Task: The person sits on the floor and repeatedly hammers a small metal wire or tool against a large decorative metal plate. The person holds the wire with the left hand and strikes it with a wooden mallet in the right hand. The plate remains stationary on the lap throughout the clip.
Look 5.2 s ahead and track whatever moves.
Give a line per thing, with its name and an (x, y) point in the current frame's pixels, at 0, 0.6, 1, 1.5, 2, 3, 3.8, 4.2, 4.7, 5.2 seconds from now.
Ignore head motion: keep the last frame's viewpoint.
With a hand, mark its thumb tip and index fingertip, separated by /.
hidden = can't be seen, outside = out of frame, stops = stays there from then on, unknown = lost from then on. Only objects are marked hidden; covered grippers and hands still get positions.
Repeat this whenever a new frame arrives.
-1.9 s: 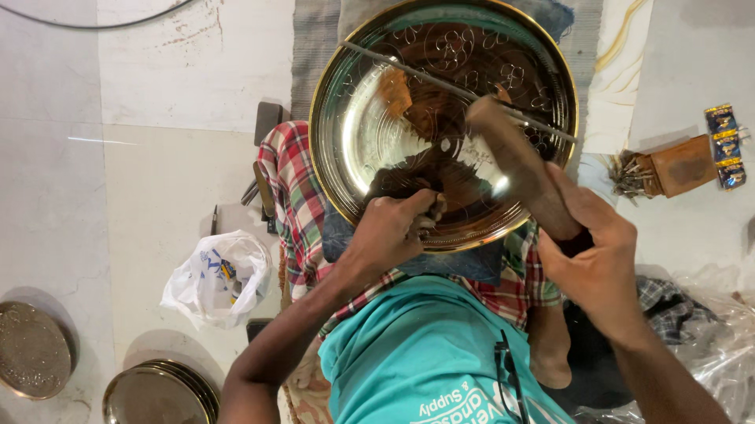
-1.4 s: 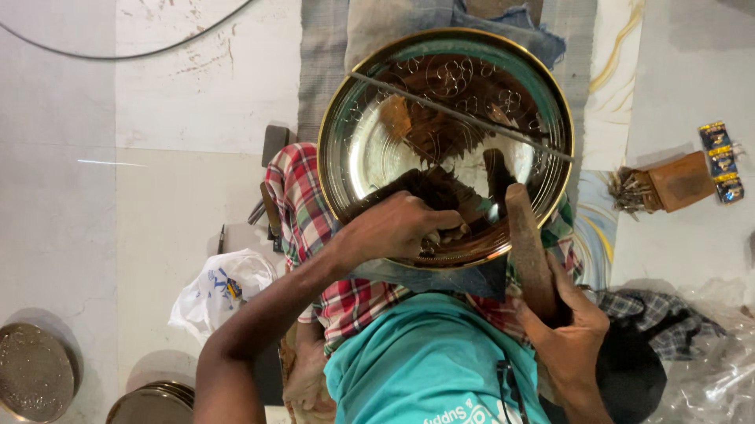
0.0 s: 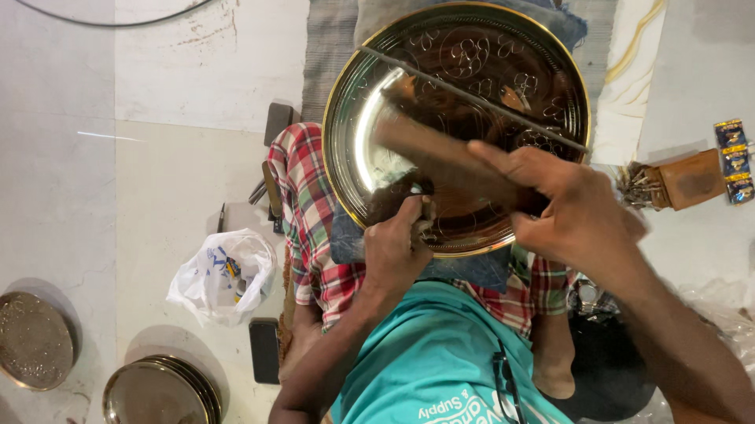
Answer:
wooden mallet: (495, 177) (508, 252) (504, 182) (521, 192) (549, 223) (562, 259) (495, 175) (500, 173) (499, 194) (525, 217)
small metal punch: (425, 208) (411, 186) (432, 188) (433, 195) (463, 187) (430, 177) (426, 190) (422, 199) (410, 216) (449, 180)
left hand: (416, 229)/(424, 208) (421, 195)/(423, 166) (427, 198)/(433, 179) (433, 211)/(441, 181) (438, 215)/(462, 183) (418, 207)/(437, 170) (420, 206)/(422, 184) (427, 212)/(423, 187) (422, 206)/(423, 188) (419, 203)/(454, 175)
right hand: (522, 217)/(478, 144) (508, 300)/(492, 233) (526, 216)/(488, 148) (546, 229)/(503, 165) (551, 255)/(568, 196) (532, 283)/(559, 233) (521, 209)/(474, 141) (520, 206)/(450, 148) (519, 219)/(460, 171) (504, 263)/(532, 202)

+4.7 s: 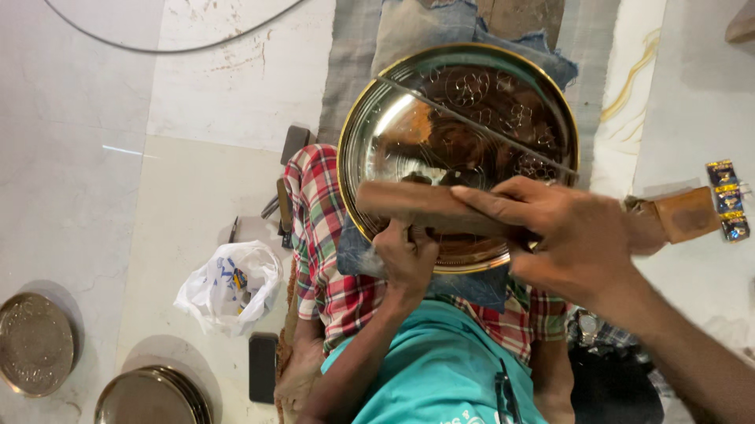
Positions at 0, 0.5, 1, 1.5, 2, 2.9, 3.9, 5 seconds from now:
wooden mallet: (495, 212) (521, 236) (548, 246) (521, 205) (490, 193) (513, 213) (519, 281) (534, 216)
small metal punch: (413, 232) (451, 199) (461, 210) (420, 215) (418, 216) (440, 212) (469, 224) (445, 207)
left hand: (425, 223)/(426, 205) (422, 220)/(455, 194) (437, 221)/(454, 209) (424, 230)/(425, 198) (420, 223)/(420, 201) (427, 232)/(444, 203) (439, 227)/(465, 220) (417, 227)/(439, 202)
right hand: (514, 236)/(459, 189) (500, 279)/(528, 223) (534, 272)/(565, 232) (534, 238)/(480, 177) (497, 217)/(439, 158) (530, 252)/(496, 191) (518, 319)/(537, 280) (541, 252)/(552, 187)

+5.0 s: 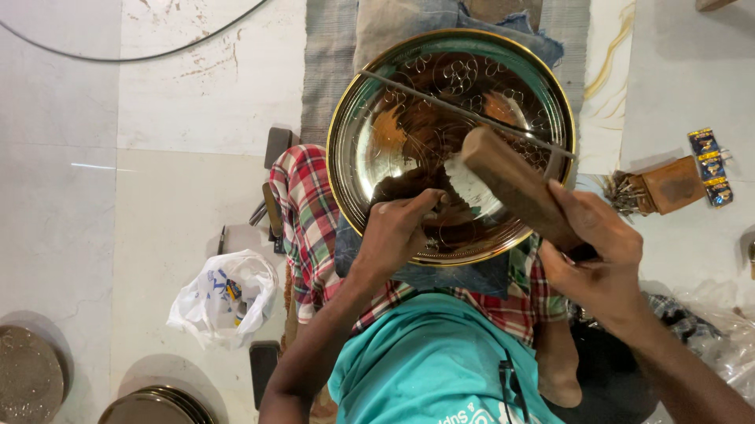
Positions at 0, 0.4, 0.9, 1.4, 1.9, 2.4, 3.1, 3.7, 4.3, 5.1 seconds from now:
wooden mallet: (537, 203) (511, 187) (497, 194) (530, 220) (558, 276) (533, 296) (612, 184) (540, 244) (462, 195) (514, 204)
small metal punch: (441, 200) (425, 206) (428, 206) (438, 212) (469, 215) (482, 227) (385, 188) (365, 189) (418, 217) (436, 210)
left hand: (415, 223)/(435, 196) (421, 231)/(425, 202) (423, 225)/(426, 193) (429, 235)/(444, 203) (439, 227)/(467, 212) (444, 223)/(484, 229) (386, 180)/(395, 171) (387, 188)/(384, 169) (421, 231)/(415, 207) (422, 239)/(433, 210)
right hand: (546, 239)/(554, 172) (538, 230)/(515, 155) (519, 229)/(476, 163) (549, 256)/(523, 199) (540, 295)/(568, 264) (522, 315)/(553, 287) (555, 203)/(565, 203) (516, 260)/(530, 248) (486, 229)/(451, 167) (543, 254)/(506, 192)

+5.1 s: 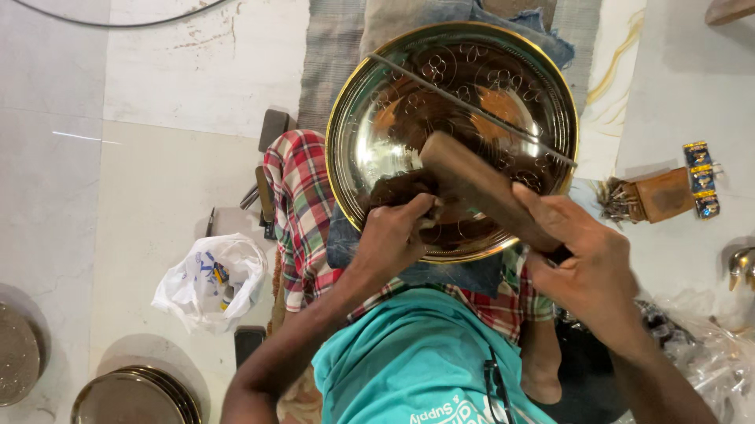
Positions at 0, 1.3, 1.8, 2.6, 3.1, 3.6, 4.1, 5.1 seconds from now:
wooden mallet: (513, 206) (516, 217) (494, 196) (519, 291) (518, 252) (507, 219) (497, 191) (471, 193)
small metal punch: (433, 206) (437, 208) (402, 202) (475, 222) (460, 207) (435, 205) (438, 200) (414, 214)
left hand: (416, 234)/(430, 206) (420, 232)/(438, 202) (410, 205)/(402, 183) (435, 214)/(484, 219) (424, 220)/(457, 206) (422, 231)/(440, 193) (418, 230)/(442, 194) (408, 224)/(412, 204)
right hand: (537, 257)/(506, 194) (529, 264)/(517, 199) (502, 237)/(492, 173) (506, 308)/(538, 280) (524, 285)/(549, 240) (526, 256)/(517, 193) (513, 231)/(500, 165) (485, 237)/(472, 170)

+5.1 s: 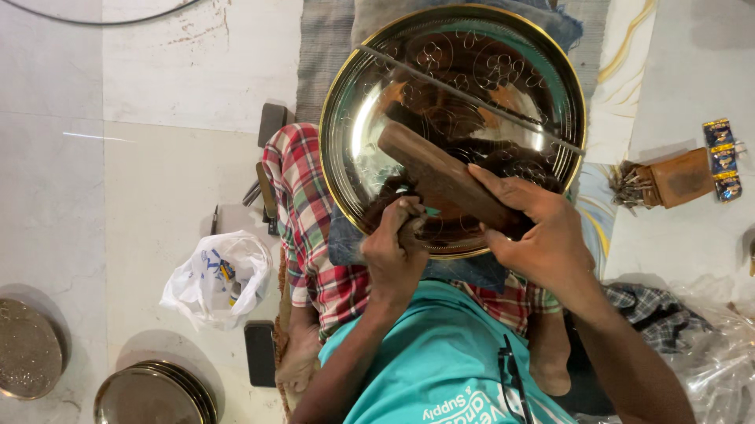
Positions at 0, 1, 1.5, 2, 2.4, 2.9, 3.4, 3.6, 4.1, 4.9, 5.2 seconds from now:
wooden mallet: (472, 188) (479, 184) (559, 223) (518, 287) (520, 286) (528, 269) (519, 236) (523, 219) (470, 173) (460, 186) (460, 186)
small metal punch: (414, 211) (424, 212) (457, 213) (465, 228) (456, 210) (455, 216) (436, 210) (424, 206) (415, 214) stops
left hand: (408, 222)/(411, 201) (421, 239)/(424, 203) (423, 233)/(458, 208) (444, 238)/(472, 227) (433, 230)/(460, 209) (434, 229)/(466, 210) (420, 231)/(443, 201) (412, 233)/(424, 207) (419, 225)/(419, 209) (416, 231)/(414, 197) (418, 229)/(413, 193)
right hand: (487, 234)/(472, 165) (495, 218)/(460, 151) (533, 267)/(553, 214) (516, 315)/(549, 285) (510, 316)/(535, 277) (516, 288)/(548, 252) (529, 262)/(538, 205) (533, 246)/(517, 187) (508, 214)/(457, 149) (479, 215)/(433, 153) (478, 217)/(437, 157)

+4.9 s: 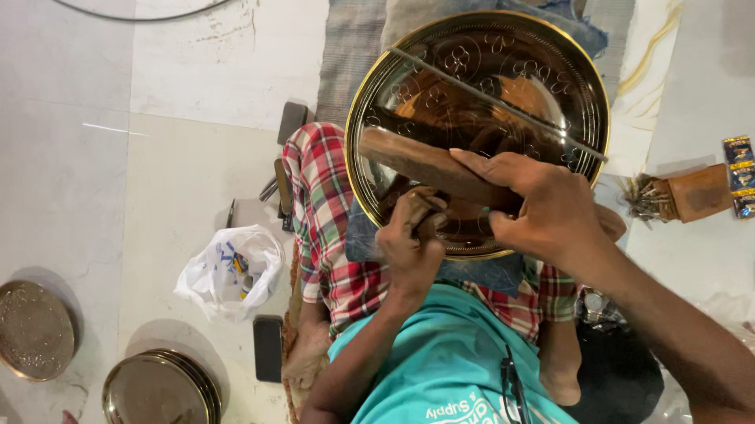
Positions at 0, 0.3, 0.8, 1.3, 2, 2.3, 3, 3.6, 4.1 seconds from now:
wooden mallet: (478, 183) (478, 183) (481, 177) (521, 193) (536, 246) (552, 275) (527, 291) (535, 259) (526, 260)
small metal punch: (429, 204) (434, 207) (432, 208) (436, 213) (464, 216) (485, 221) (492, 225) (479, 209) (468, 206)
left hand: (431, 227)/(430, 194) (432, 226)/(430, 190) (437, 224)/(434, 200) (437, 224)/(441, 205) (448, 230)/(476, 215) (459, 227)/(491, 217) (464, 225)/(486, 222) (462, 234)/(475, 211) (446, 221)/(473, 204)
right hand: (494, 212)/(453, 150) (494, 214)/(457, 153) (483, 211)/(437, 158) (522, 223)/(478, 164) (545, 278)/(561, 224) (537, 311)/(561, 267) (513, 325)/(545, 288) (536, 290)/(571, 251) (515, 295)/(546, 250)

